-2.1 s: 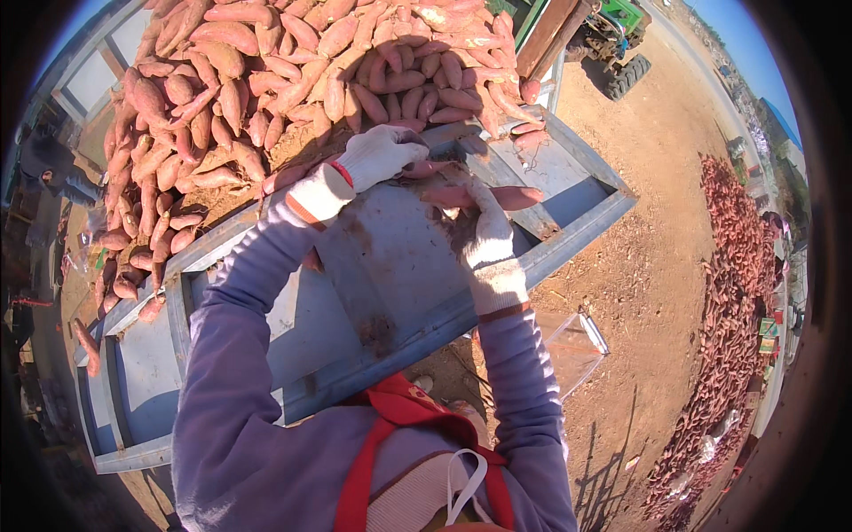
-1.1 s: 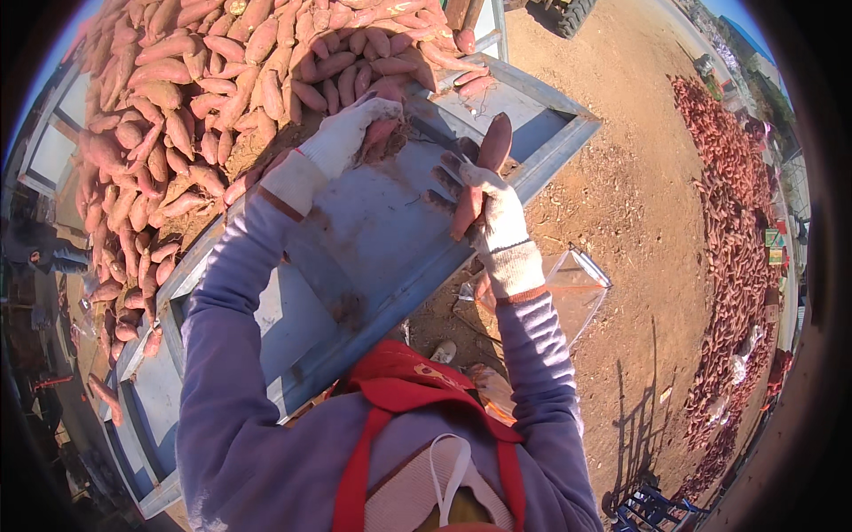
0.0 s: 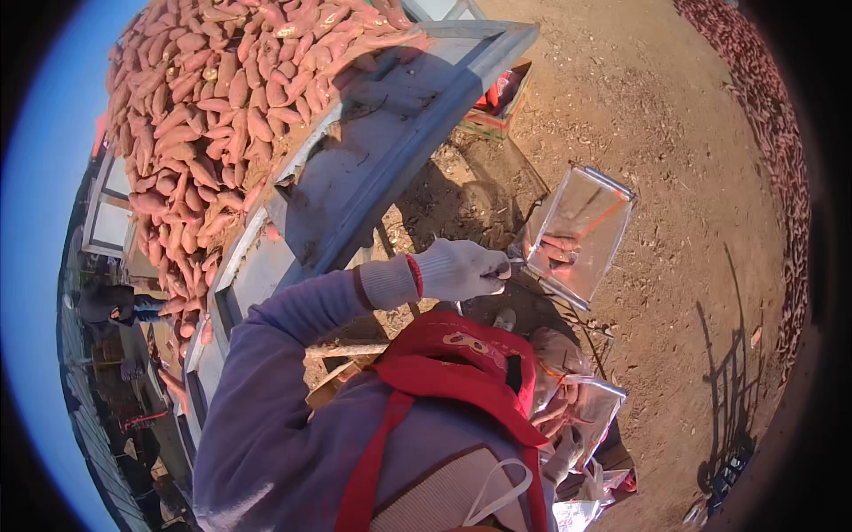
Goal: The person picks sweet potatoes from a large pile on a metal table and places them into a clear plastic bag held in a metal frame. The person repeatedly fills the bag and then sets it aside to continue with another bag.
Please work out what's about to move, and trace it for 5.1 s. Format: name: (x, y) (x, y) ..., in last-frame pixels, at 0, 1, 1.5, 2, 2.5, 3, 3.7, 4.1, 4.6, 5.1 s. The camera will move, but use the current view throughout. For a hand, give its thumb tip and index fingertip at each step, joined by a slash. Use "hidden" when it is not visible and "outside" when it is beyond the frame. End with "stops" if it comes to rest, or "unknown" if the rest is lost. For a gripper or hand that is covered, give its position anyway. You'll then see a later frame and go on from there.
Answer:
plump pink sweet potato: hidden hidden (228, 233) (267, 237) (254, 240) (265, 231) (299, 174) (350, 226) (548, 429) hidden
slim pointed sweet potato: hidden hidden hidden (254, 250) (238, 247) (251, 248) (274, 182) hidden hidden hidden
curved tapered sweet potato: hidden hidden (196, 297) (196, 297) (198, 260) (227, 226) (262, 158) (326, 181) (590, 421) hidden
short stubby sweet potato: hidden hidden hidden hidden hidden hidden (214, 265) (308, 307) (576, 385) hidden
left hand: (496, 289)/(499, 275) (229, 258)/(224, 252) (207, 219)/(203, 224) (227, 240)/(246, 247) (208, 260)/(216, 264) (199, 271)/(199, 263) (216, 280)/(200, 264) (228, 212)/(232, 195) (555, 383)/(588, 375) (527, 311)/(537, 291)
right hand: (568, 425)/(567, 428) (264, 185)/(266, 182) (236, 216)/(234, 183) (246, 233)/(251, 226) (235, 227)/(237, 216) (241, 204)/(247, 215) (283, 122)/(284, 143) (336, 189)/(324, 195) (578, 420)/(579, 402) (617, 355)/(612, 354)

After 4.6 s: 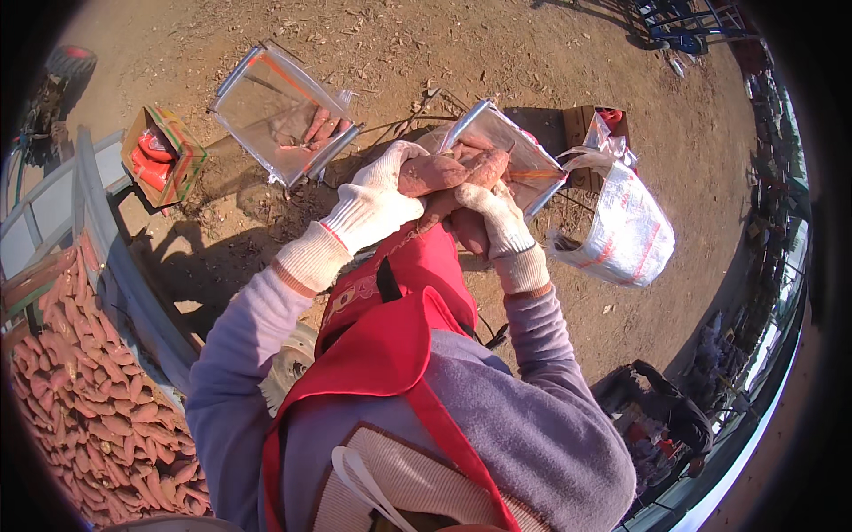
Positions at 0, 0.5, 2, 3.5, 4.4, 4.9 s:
small reddish sweet potato: hidden hidden (251, 459) (194, 365) hidden hidden
left hand: (417, 201)/(423, 156) (299, 232)/(283, 212) (300, 502)/(311, 501) (182, 359)/(157, 329) (215, 326)/(215, 304) outside
right hand: (470, 190)/(453, 176) (423, 106)/(424, 110) (241, 473)/(244, 467) (135, 346)/(155, 364) (424, 112)/(431, 123) (182, 190)/(191, 185)

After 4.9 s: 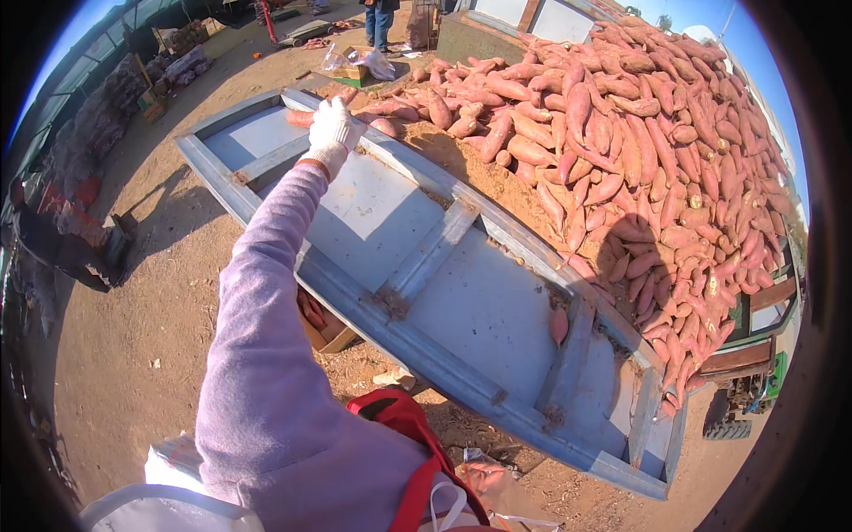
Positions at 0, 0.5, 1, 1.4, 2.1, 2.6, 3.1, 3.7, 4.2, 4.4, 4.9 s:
long bent sweet potato: (317, 114) (358, 87) (551, 324) outside hidden hidden hidden hidden hidden hidden hidden
slender pink sweet potato: hidden hidden hidden hidden hidden (572, 226) (628, 294) (625, 379) (584, 371) (582, 388) (601, 469)
large scarred sweet potato: hidden hidden hidden hidden hidden hidden hidden hidden (607, 320) (613, 359) (629, 443)
left hand: (365, 127)/(339, 100) (367, 99)/(357, 90) (566, 232)/(579, 242) (546, 493)/(542, 481) (580, 428)/(568, 408) (571, 227)/(555, 215) (632, 303)/(628, 285) (562, 191)/(551, 151) (602, 310)/(614, 283) (592, 374)/(628, 363) (644, 294)/(654, 260)
right hand: (572, 515)/(566, 514) (584, 524)/(580, 524) (559, 473)/(613, 457) outside outside outside/(605, 530) (649, 355)/(634, 353) (650, 362)/(641, 359) (614, 350)/(604, 343) (628, 364)/(612, 347) (639, 466)/(643, 439)

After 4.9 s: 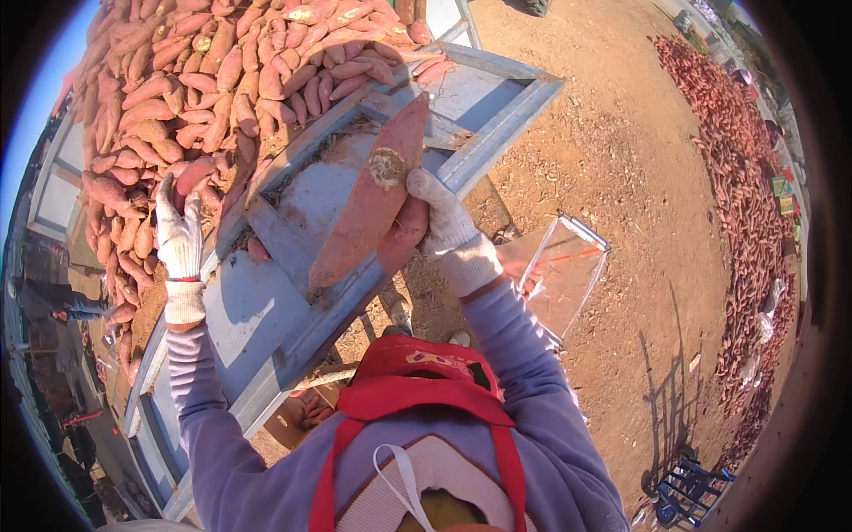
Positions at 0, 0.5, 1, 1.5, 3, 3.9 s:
slender pink sweet potato: (403, 234) (526, 368) (531, 415) hidden hidden hidden
plump red sweet potato: (194, 177) (504, 290) (560, 290) hidden hidden hidden
long pointed sweet potato: hidden hidden hidden hidden (210, 231) (505, 278)
left hand: (195, 187)/(170, 172) (516, 292)/(506, 273) (529, 302)/(518, 296) (466, 327)/(461, 308) (213, 266)/(202, 234) (486, 324)/(483, 270)
right hand: (414, 173)/(386, 158) (552, 335)/(533, 324) (559, 398)/(548, 393) (574, 284)/(567, 290) (385, 146)/(385, 149) (511, 285)/(500, 250)

